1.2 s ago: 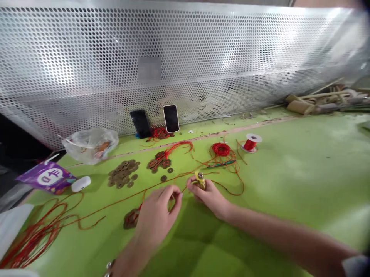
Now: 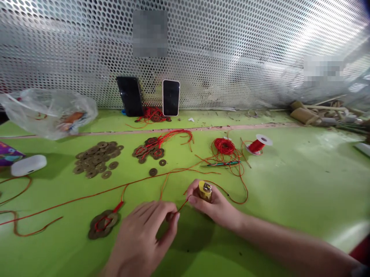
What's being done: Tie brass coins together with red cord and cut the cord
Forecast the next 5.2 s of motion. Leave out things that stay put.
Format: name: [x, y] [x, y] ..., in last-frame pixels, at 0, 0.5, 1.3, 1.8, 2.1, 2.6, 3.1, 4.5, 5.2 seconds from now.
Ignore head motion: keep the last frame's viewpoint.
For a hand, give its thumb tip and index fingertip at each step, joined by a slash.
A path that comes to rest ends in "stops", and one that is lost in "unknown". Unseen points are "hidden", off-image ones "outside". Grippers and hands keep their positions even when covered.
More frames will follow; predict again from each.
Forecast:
yellow lighter: [205, 191] [196, 184] [199, 200] [199, 198] [199, 199] [197, 200] [197, 199] [197, 198] [210, 190]
red cord of the coin charm: [177, 211] [167, 198] [175, 203] [178, 200] [177, 201] [181, 206] [182, 205] [182, 205] [175, 198]
left hand: [174, 213]/[176, 218] [165, 202]/[164, 210] [172, 209]/[171, 218] [175, 206]/[175, 213] [173, 206]/[172, 215] [177, 211]/[178, 218] [177, 210]/[178, 215] [176, 211]/[176, 216] [170, 205]/[170, 208]
right hand: [187, 198]/[190, 202] [194, 193]/[192, 192] [196, 194]/[197, 208] [196, 196]/[198, 209] [196, 195]/[199, 209] [195, 196]/[198, 209] [194, 199]/[197, 209] [195, 197]/[198, 210] [211, 181]/[208, 201]

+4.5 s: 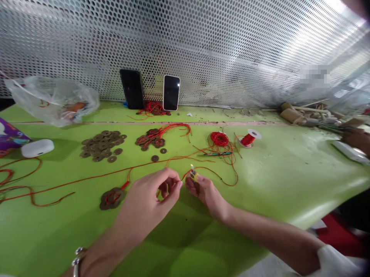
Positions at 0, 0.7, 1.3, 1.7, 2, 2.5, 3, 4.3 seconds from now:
yellow lighter: [194, 178] [205, 171] [209, 166] [211, 164] [210, 162] [209, 161] [213, 153] [210, 164]
red cord of the coin charm: [182, 180] [175, 178] [176, 182] stops
left hand: [177, 184]/[177, 189] [171, 182]/[170, 186] [170, 186]/[170, 191] stops
right hand: [192, 175]/[194, 187] [206, 162]/[204, 181] [210, 157]/[208, 176] [211, 156]/[209, 174] [211, 155]/[208, 173] [208, 156]/[206, 170] [211, 158]/[204, 159] [216, 157]/[211, 155]

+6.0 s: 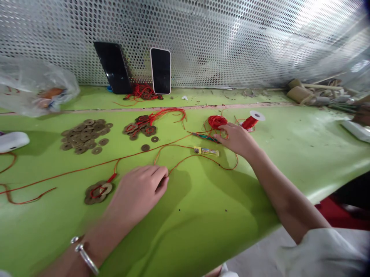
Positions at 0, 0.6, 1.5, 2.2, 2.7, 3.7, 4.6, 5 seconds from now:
green craft knife: [208, 138] [206, 138] [257, 106] [237, 117] [229, 118] [186, 166] [188, 173] [191, 163]
right hand: [215, 135]/[217, 130] [211, 140]/[205, 136] [249, 112]/[250, 107] [239, 112]/[239, 114] [226, 121]/[228, 117] [208, 174]/[185, 161] [212, 184]/[185, 169] [213, 179]/[187, 161]

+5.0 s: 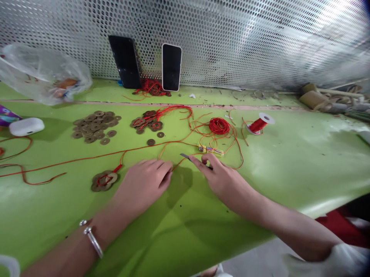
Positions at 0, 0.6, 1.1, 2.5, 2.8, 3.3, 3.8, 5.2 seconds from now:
yellow lighter: [211, 151] [211, 151] [211, 151] [230, 122] [218, 132] [209, 145] [211, 146] [203, 144]
green craft knife: [195, 161] [193, 168] [195, 168] [239, 121] [227, 129] [228, 132] stops
red cord of the coin charm: [173, 167] [173, 169] [142, 153] [110, 139] [147, 158] [147, 158] [151, 157] [153, 158]
left hand: [168, 172]/[167, 176] [170, 173]/[168, 176] [139, 156]/[136, 157] [105, 141]/[106, 139] [137, 152]/[138, 145] [144, 162]/[141, 160] [141, 159]/[143, 164] [155, 159]/[154, 163]
right hand: [217, 179]/[191, 158] [216, 182]/[188, 167] [214, 178]/[189, 163] [230, 128]/[230, 122] [217, 136]/[218, 128] [219, 138]/[218, 126] [206, 146]/[207, 144] [186, 145]/[196, 151]

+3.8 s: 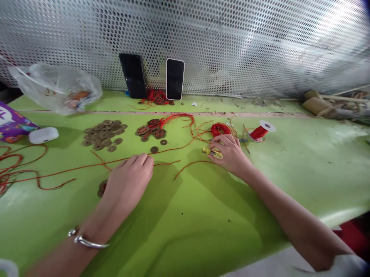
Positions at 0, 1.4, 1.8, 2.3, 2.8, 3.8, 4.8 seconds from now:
yellow lighter: [213, 153] [204, 151] [206, 152] [204, 155] [189, 162] [190, 167] [189, 167]
red cord of the coin charm: [154, 164] [157, 166] [163, 169] [161, 166] [158, 163] [146, 155] [155, 162]
left hand: [145, 166]/[147, 171] [159, 166]/[158, 171] [162, 170]/[161, 173] unknown
right hand: [208, 154]/[209, 151] [188, 153]/[198, 158] [185, 160]/[200, 158] [188, 160]/[196, 158] [190, 161]/[184, 170] [189, 159]/[187, 174] [188, 159]/[186, 176]

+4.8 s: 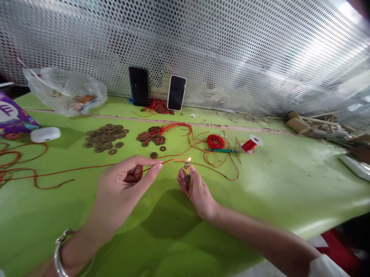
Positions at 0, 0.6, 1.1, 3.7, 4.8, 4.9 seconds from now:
yellow lighter: [187, 172] [187, 172] [187, 172] [214, 150] [189, 177] [189, 177]
red cord of the coin charm: [162, 163] [162, 163] [162, 162] [158, 159] [155, 163] [155, 163]
right hand: [188, 165]/[184, 181] [188, 165]/[185, 180] [188, 164]/[185, 181] [206, 159]/[209, 159] [207, 167]/[201, 162] [223, 153]/[216, 148]

